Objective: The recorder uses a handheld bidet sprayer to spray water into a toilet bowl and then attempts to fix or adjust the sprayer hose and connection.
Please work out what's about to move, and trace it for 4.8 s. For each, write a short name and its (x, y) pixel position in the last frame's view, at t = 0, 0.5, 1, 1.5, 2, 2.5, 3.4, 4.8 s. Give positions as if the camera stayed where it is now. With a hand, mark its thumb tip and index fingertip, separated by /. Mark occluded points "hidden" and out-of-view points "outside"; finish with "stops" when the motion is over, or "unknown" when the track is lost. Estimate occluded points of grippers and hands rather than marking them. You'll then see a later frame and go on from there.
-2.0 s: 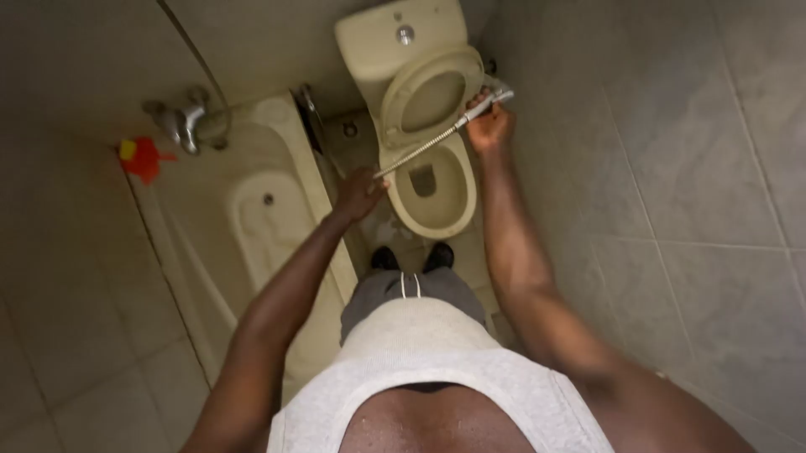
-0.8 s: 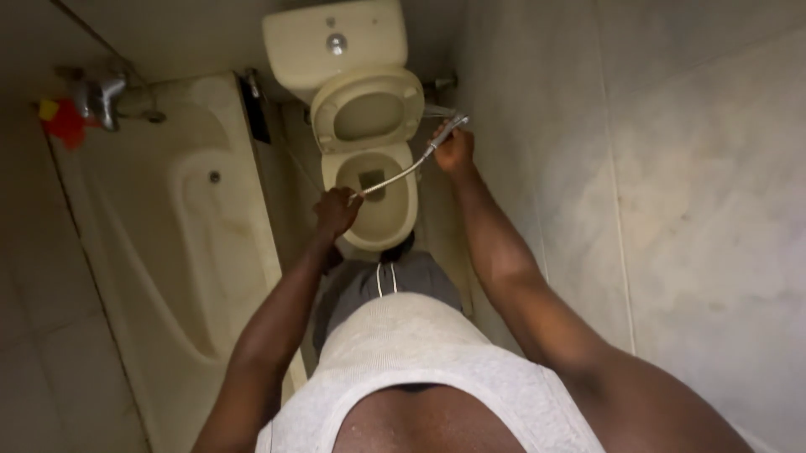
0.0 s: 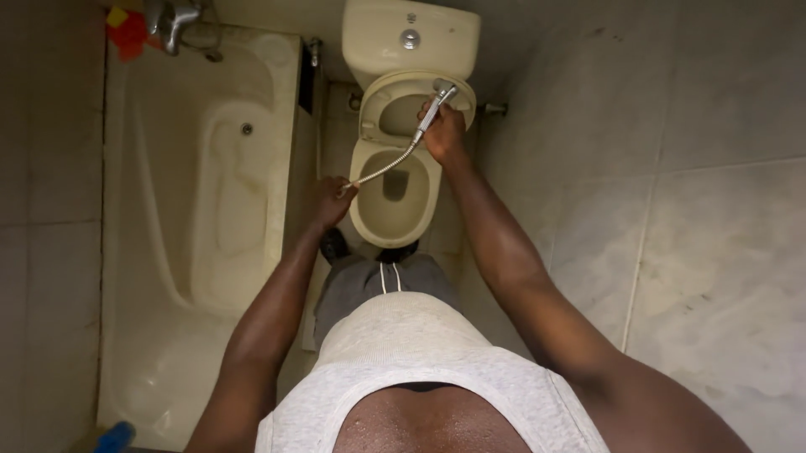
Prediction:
chrome bidet sprayer with hose: (433, 109) (409, 123) (398, 135) (393, 159) (400, 172) (453, 186) (463, 157) (376, 183)
left hand: (359, 186)/(348, 185) (340, 197)/(332, 197) (328, 204)/(321, 202) (302, 201)/(301, 195) (299, 191)/(307, 181) (355, 196)/(364, 185) (359, 185)/(363, 178) (275, 198)/(282, 190)
right hand: (442, 100)/(432, 97) (417, 114)/(408, 114) (403, 126)/(399, 132) (400, 151)/(400, 156) (415, 164)/(412, 174) (466, 182)/(460, 183) (475, 155)/(468, 150) (388, 178)/(385, 177)

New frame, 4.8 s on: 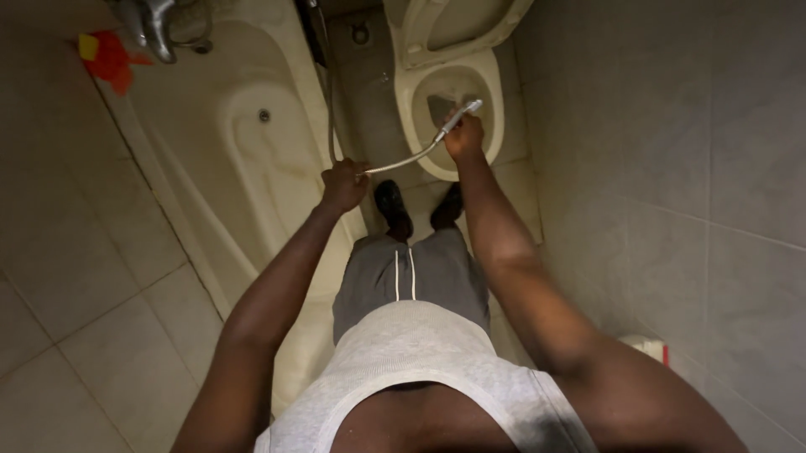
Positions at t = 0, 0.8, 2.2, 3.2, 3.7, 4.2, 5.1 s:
chrome bidet sprayer with hose: (458, 117) (528, 100) (550, 157) (535, 183) (513, 194) (467, 179) (467, 158)
left hand: (366, 177)/(367, 166) (433, 156)/(435, 146) (448, 187)/(447, 176) (454, 216)/(451, 198) (431, 221)/(433, 207) (380, 214)/(386, 204) (388, 200)/(388, 191)
right hand: (462, 106)/(459, 107) (532, 98)/(530, 93) (557, 153)/(556, 148) (540, 170)/(535, 172) (517, 182)/(513, 183) (474, 166)/(469, 168) (478, 147)/(472, 146)

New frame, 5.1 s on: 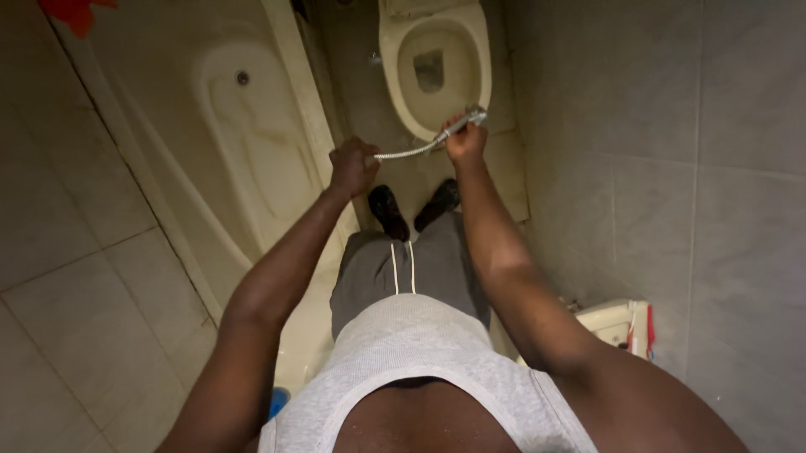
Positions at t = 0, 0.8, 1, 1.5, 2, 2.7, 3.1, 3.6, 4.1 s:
chrome bidet sprayer with hose: (461, 123) (505, 88) (524, 59) (500, 48) (475, 81) (465, 82) (461, 80) (489, 64) (508, 65)
left hand: (379, 164)/(379, 154) (432, 138)/(432, 132) (452, 123)/(450, 118) (449, 144)/(447, 132) (427, 166)/(431, 150) (415, 167)/(412, 146) (409, 164)/(405, 146) (431, 152)/(427, 130) (460, 162)/(454, 141)
right hand: (472, 116)/(466, 114) (505, 81)/(504, 86) (525, 56)/(520, 57) (496, 46)/(489, 49) (475, 74)/(469, 75) (471, 72)/(463, 75) (463, 77)/(457, 73) (491, 55)/(492, 54) (506, 65)/(498, 66)

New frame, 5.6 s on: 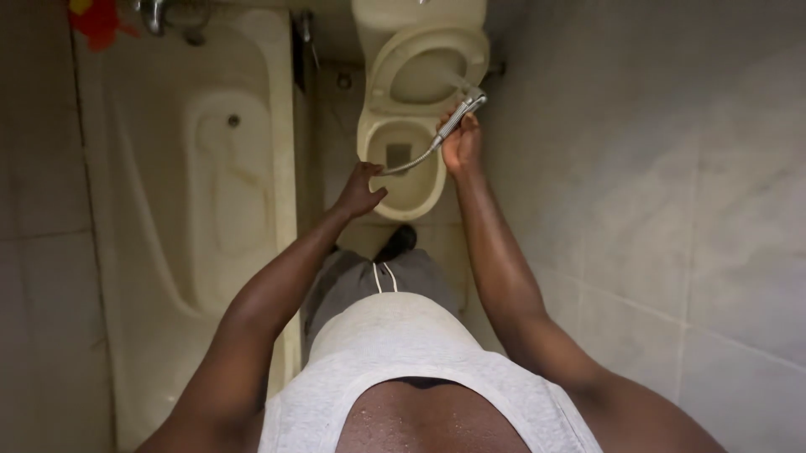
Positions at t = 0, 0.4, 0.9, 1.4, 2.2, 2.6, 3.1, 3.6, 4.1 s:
chrome bidet sprayer with hose: (460, 115) (481, 66) (480, 43) (458, 37) (464, 76) (466, 95) (470, 119) (457, 85) (453, 82)
cream toilet seat ring: (428, 72) (428, 72) (430, 1) outside (426, 41) (432, 80) (433, 119) (432, 102) (430, 103)
cream toilet lid: (428, 70) (428, 70) (428, 70) (428, 70) (428, 70) (428, 70) (428, 70) (436, 64) (446, 52)
left hand: (385, 191)/(381, 167) (415, 152)/(406, 126) (404, 59)/(400, 39) (416, 52)/(429, 19) (419, 88)/(421, 77) (420, 102)/(410, 99) (410, 117)/(389, 102) (412, 101)/(394, 47) (397, 80)/(410, 35)
right hand: (466, 110)/(459, 105) (489, 55)/(481, 52) (482, 39)/(473, 34) (460, 39)/(451, 35) (469, 75)/(463, 67) (471, 92)/(463, 89) (478, 111)/(464, 113) (461, 83)/(453, 81) (461, 81)/(453, 76)

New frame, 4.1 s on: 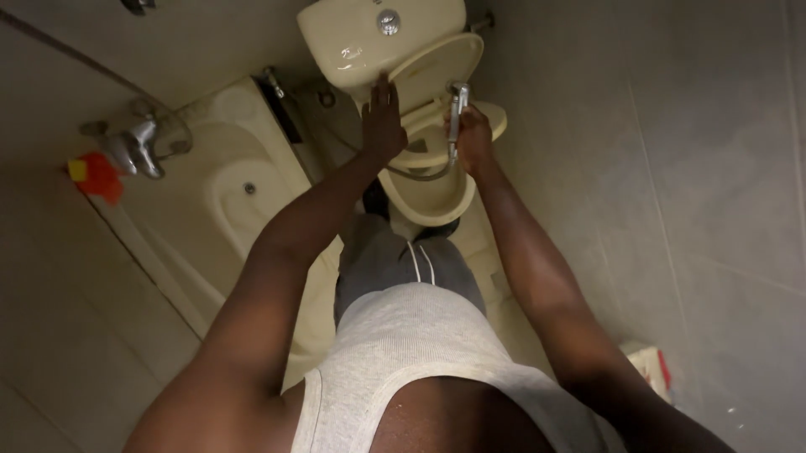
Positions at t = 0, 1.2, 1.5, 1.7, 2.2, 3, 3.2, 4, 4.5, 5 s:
chrome bidet sprayer with hose: (457, 113) (463, 160) (451, 164) (441, 156) (444, 159) (495, 168) (498, 178) (499, 210) (484, 220) (470, 226)
cream toilet seat ring: (441, 143) (425, 169) stops
cream toilet lid: (432, 72) (436, 87) (429, 94) (427, 90) (429, 99) (433, 92) (434, 94) (409, 98) hidden hidden
left hand: (396, 130)/(390, 82) (395, 120)/(404, 82) (388, 130)/(401, 90) (390, 141)/(394, 95) (410, 159)/(402, 115) (402, 158)/(400, 107) (401, 163)/(402, 113) (405, 159)/(396, 109) stops
right hand: (465, 108)/(454, 107) (469, 153)/(458, 153) (454, 155)/(446, 155) (443, 148)/(434, 148) (447, 152)/(440, 150) (500, 165)/(492, 161) (504, 172)/(496, 169) (509, 201)/(500, 200) (492, 212)/(486, 209) (476, 219)/(470, 218)

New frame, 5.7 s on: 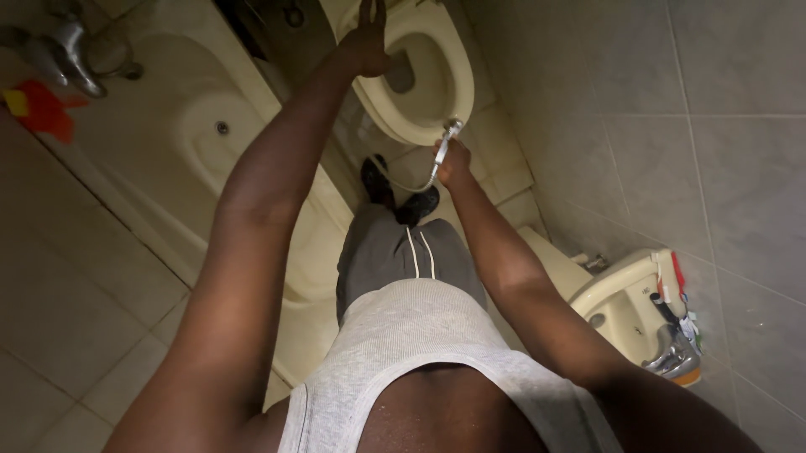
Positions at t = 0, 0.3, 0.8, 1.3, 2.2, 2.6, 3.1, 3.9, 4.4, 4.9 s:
chrome bidet sprayer with hose: (446, 143) (433, 113) (436, 130) (443, 96) (403, 9) outside outside (461, 21) outside (370, 10)
cream toilet lid: (384, 6) outside outside outside outside outside stops
left hand: (388, 62)/outside (379, 62)/outside (376, 52)/outside (364, 39)/outside (342, 13)/outside (337, 14)/outside (333, 12)/outside (339, 14)/outside (331, 7)/outside (329, 3)/outside
right hand: (448, 136)/(442, 135) (441, 102)/(433, 105) (439, 122)/(433, 119) (447, 89)/(443, 89) (411, 9)/(398, 8) outside outside (476, 8)/(464, 6) outside outside/(363, 2)

